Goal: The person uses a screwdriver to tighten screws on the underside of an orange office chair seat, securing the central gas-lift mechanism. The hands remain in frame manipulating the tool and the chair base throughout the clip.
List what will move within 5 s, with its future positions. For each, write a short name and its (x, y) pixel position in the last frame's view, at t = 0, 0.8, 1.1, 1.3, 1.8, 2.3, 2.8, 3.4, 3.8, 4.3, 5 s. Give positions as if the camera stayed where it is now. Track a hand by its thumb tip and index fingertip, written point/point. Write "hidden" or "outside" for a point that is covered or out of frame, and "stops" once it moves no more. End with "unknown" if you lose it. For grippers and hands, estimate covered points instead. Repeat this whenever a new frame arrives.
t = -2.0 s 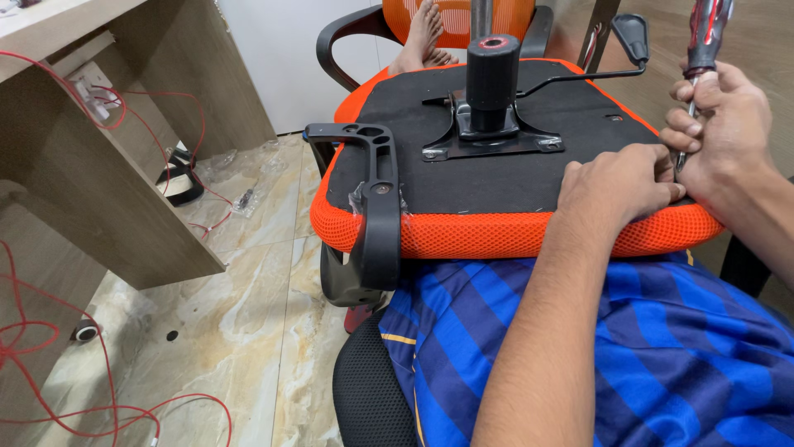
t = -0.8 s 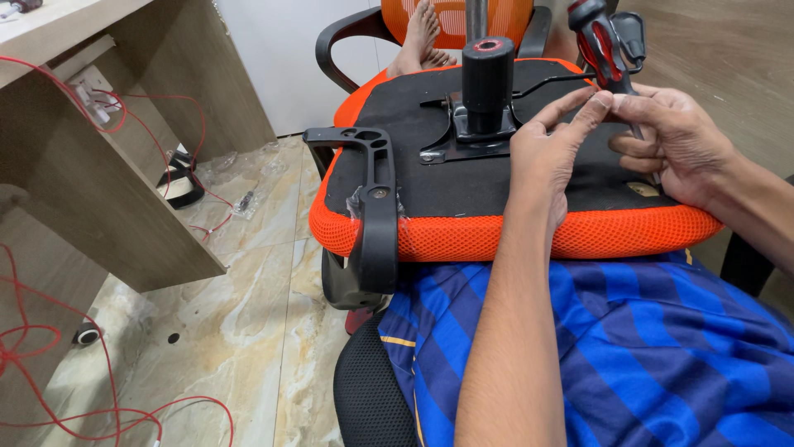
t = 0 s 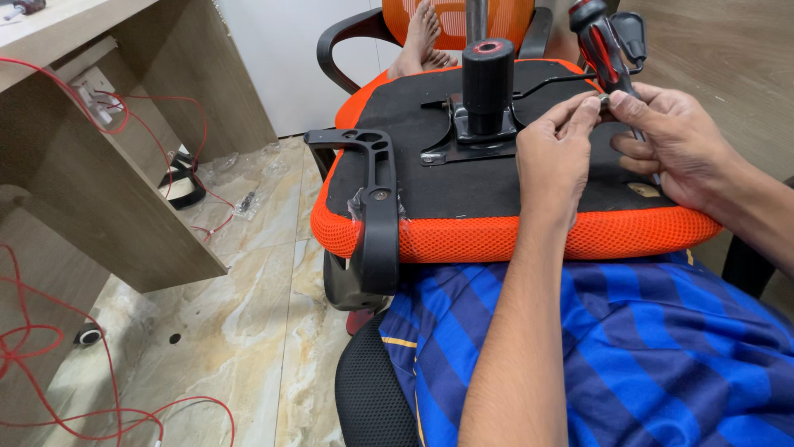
red and black screwdriver: (620, 87) (610, 91) (607, 91) (605, 89) (617, 87) (582, 94) (580, 108) (577, 112) (607, 44) (612, 27) (587, 39)
small metal screw: (604, 106) (590, 111) (587, 114) (589, 111) (598, 110) (558, 122) (550, 136) (552, 137) hidden hidden (553, 137)
left hand: (594, 96)/(600, 88) (575, 111)/(585, 101) (571, 113)/(580, 102) (577, 108)/(585, 97) (586, 105)/(591, 97) (560, 125)/(552, 117) (546, 146)/(541, 144) (556, 137)/(547, 136) (548, 127)/(546, 135) (546, 130)/(538, 136) (547, 137)/(539, 138)
right hand: (618, 98)/(602, 106) (605, 109)/(594, 113) (603, 112)/(593, 110) (602, 109)/(594, 109) (611, 111)/(601, 108) (573, 118)/(572, 112) (561, 136)/(564, 124) (558, 137)/(563, 130) (612, 41)/(593, 55) (618, 22)/(600, 28) (572, 59)/(574, 37)

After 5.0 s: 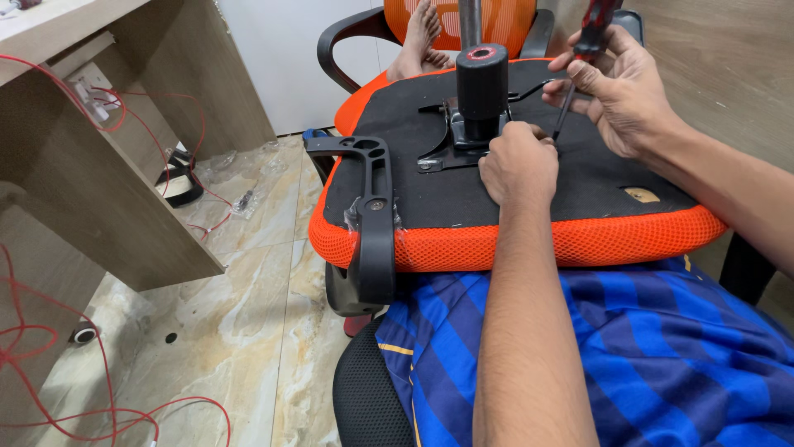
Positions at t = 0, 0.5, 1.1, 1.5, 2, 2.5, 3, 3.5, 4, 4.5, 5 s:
red and black screwdriver: (589, 43) (588, 48) (592, 44) (589, 44) (585, 42) (577, 48) (559, 49) (570, 52) stops
left hand: (548, 141)/(540, 142) (544, 140)/(537, 140) (549, 145)/(544, 142) (550, 145)/(544, 142) (549, 145)/(544, 142) (556, 132)/(542, 130) (554, 131)/(543, 139) (554, 138)/(546, 141) (557, 127)/(549, 131) (554, 126)/(548, 126) (552, 141)/(554, 135)
right hand: (574, 64)/(577, 41) (569, 67)/(570, 47) (571, 63)/(577, 43) (566, 64)/(572, 44) (564, 65)/(568, 46) (562, 81)/(558, 58) (555, 87)/(543, 85) (548, 98)/(554, 85) (550, 96)/(564, 87) (556, 92)/(557, 85) (555, 93)/(546, 93)

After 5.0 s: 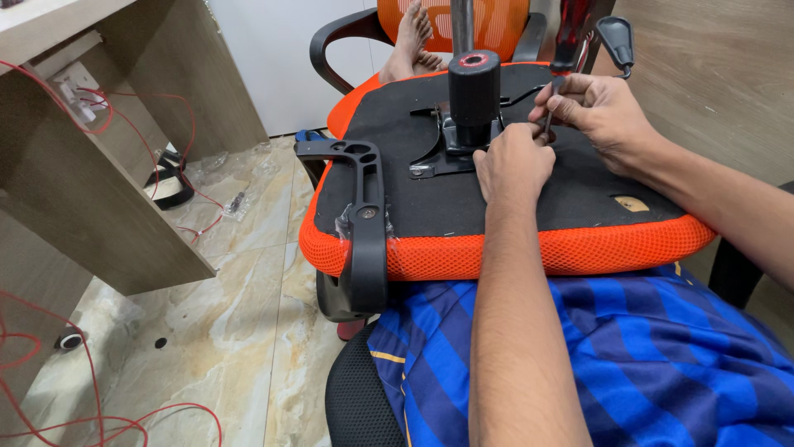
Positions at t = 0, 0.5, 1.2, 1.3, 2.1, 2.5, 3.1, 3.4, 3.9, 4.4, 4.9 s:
red and black screwdriver: (563, 60) (563, 57) (573, 61) (569, 65) (573, 62) (555, 60) (569, 62) (567, 65) (562, 63) (555, 62) (545, 63)
right hand: (547, 99)/(539, 99) (545, 100)/(552, 97) (547, 99)/(562, 88) (544, 100)/(551, 87) (557, 89)/(547, 87) (547, 99)/(553, 89) (542, 102)/(555, 95) (556, 97)/(542, 96) (544, 101)/(551, 100) (545, 99)/(545, 96) (560, 78)/(535, 67)

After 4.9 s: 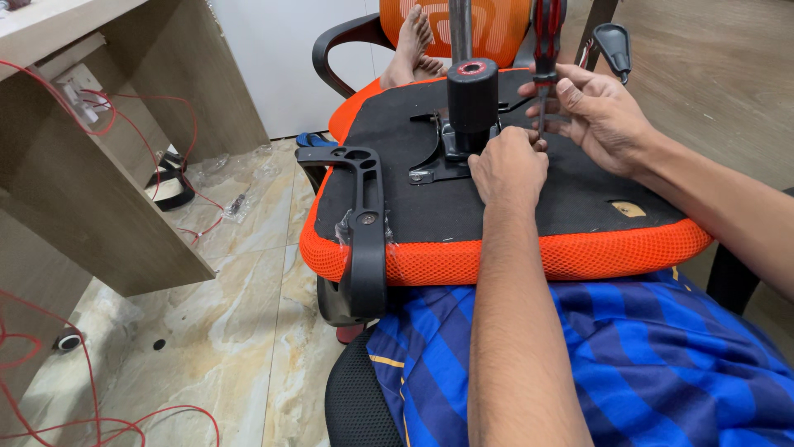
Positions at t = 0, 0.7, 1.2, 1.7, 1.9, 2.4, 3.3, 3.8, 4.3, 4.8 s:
red and black screwdriver: (546, 68) (551, 66) (557, 66) (555, 70) (556, 68) (564, 69) (575, 66) (554, 64) (553, 68) (535, 68)
left hand: (540, 148)/(537, 143) (541, 147)/(543, 144) (541, 154)/(540, 152) (547, 148)/(537, 154) (549, 144)/(539, 148) (549, 144)/(540, 152) (552, 140)/(543, 148) (546, 147)/(539, 149) (548, 144)/(537, 153) (553, 137)/(533, 147)
right hand: (561, 83)/(536, 72) (546, 83)/(542, 79) (561, 72)/(542, 68) (575, 78)/(544, 71) (556, 81)/(549, 77) (563, 81)/(546, 72) (562, 74)/(570, 68) (553, 67)/(537, 62) (533, 78)/(544, 60) (536, 84)/(542, 69)

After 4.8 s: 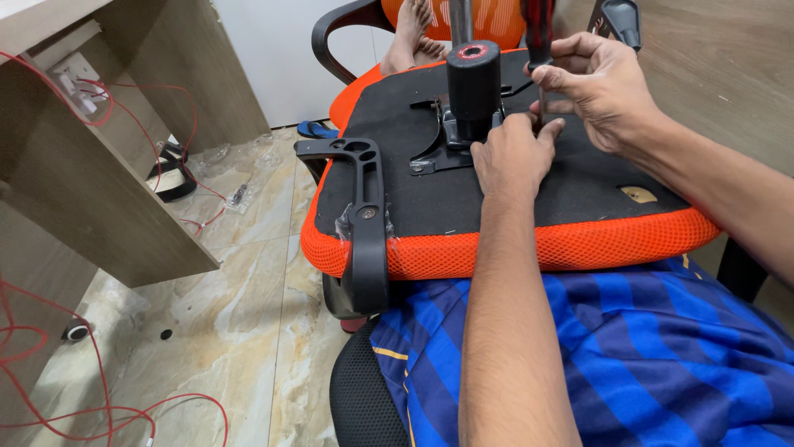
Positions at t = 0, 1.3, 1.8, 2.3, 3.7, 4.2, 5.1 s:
red and black screwdriver: (540, 52) (554, 51) (553, 49) (554, 52) (576, 56) (568, 57) (575, 57)
left hand: (558, 124)/(537, 135) (544, 135)/(539, 132) (560, 127)/(541, 127) (550, 123)/(537, 137) (549, 141)/(545, 139) (557, 146)/(548, 137) (561, 152)/(547, 137)
right hand: (541, 69)/(547, 52) (563, 49)/(535, 51) (552, 53)/(548, 51) (561, 57)/(542, 59) (579, 57)/(563, 58) (587, 51)/(556, 54) (580, 48)/(567, 58)

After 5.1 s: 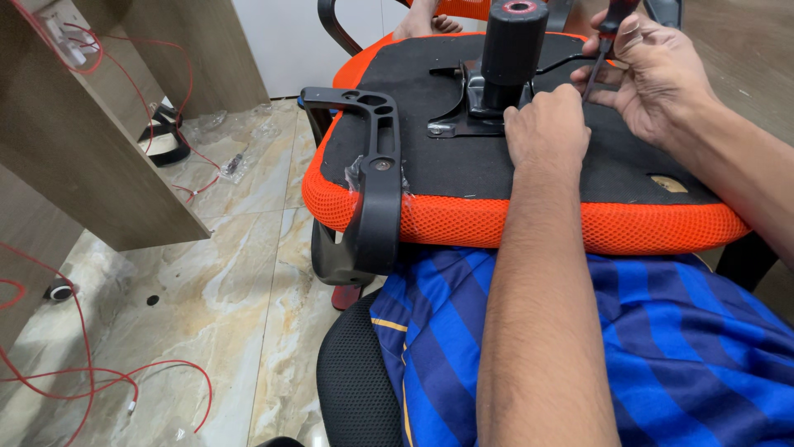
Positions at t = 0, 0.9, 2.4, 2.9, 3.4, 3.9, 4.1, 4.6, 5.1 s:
red and black screwdriver: (610, 25) (603, 25) (592, 19) (595, 14) (596, 22) (597, 28) (606, 33) (659, 15) (634, 95)
left hand: (582, 130)/(568, 115) (577, 123)/(565, 113) (579, 117)/(562, 114) (579, 123)/(565, 114) (581, 117)/(564, 112) (581, 117)/(566, 110) (585, 118)/(570, 111) (599, 103)/(587, 97) (587, 110)/(552, 58)
right hand: (618, 14)/(601, 27) (613, 16)/(593, 25) outside/(577, 18) (584, 21)/(582, 22) (615, 8)/(589, 15) (591, 19)/(606, 28) (604, 20)/(610, 25) (623, 11)/(630, 38) (611, 107)/(595, 80)

